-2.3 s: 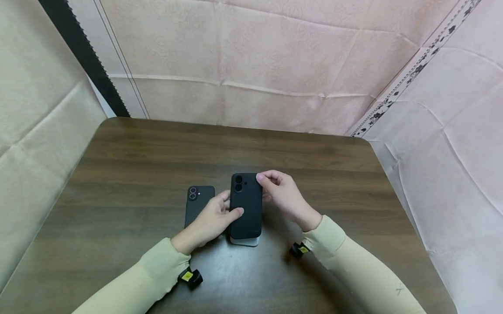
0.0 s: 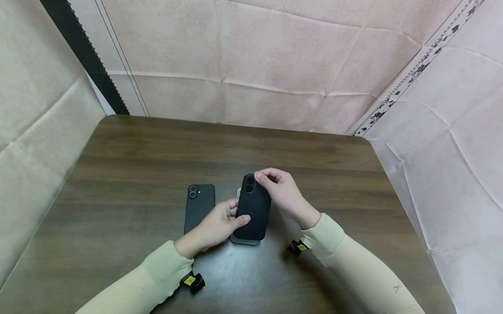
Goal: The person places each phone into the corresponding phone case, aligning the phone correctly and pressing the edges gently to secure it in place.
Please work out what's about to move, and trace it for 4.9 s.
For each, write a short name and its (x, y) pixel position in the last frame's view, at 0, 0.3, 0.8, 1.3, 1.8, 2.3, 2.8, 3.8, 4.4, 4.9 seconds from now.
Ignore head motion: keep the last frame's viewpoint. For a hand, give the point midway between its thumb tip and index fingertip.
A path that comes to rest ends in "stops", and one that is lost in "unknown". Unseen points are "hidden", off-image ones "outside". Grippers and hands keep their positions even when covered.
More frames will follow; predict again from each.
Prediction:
phone in a black case: (253, 208) (254, 209) (255, 209) (254, 210) (255, 210) (254, 211) (253, 208) (248, 197) (252, 191) (251, 192)
left hand: (249, 210) (251, 210) (251, 211) (251, 212) (252, 212) (252, 212) (250, 209) (244, 200) (243, 205) (242, 205)
right hand: (253, 176) (255, 177) (252, 176) (250, 179) (250, 179) (249, 189) (248, 183) (254, 183) (260, 178) (259, 179)

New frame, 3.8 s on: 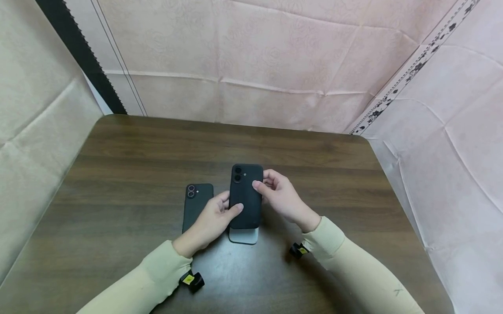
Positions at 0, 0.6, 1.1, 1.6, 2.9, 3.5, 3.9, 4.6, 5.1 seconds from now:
phone in a black case: (246, 196) (250, 190) (249, 191) (251, 187) (250, 193) (246, 196) (239, 184) (239, 180) (242, 186)
left hand: (242, 199) (241, 204) (240, 205) (242, 206) (237, 206) (234, 192) (227, 182) (227, 179) (230, 183)
right hand: (252, 182) (257, 177) (257, 178) (259, 173) (256, 178) (253, 182) (248, 198) (248, 195) (251, 184)

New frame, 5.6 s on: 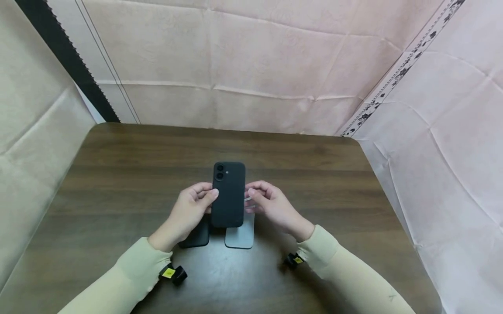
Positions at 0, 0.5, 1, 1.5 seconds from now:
phone in a black case: (229, 194) (167, 193) (149, 199) (148, 199)
left hand: (215, 189) (153, 185) (135, 192) (144, 201)
right hand: (246, 191) (289, 178) (287, 180) (286, 183)

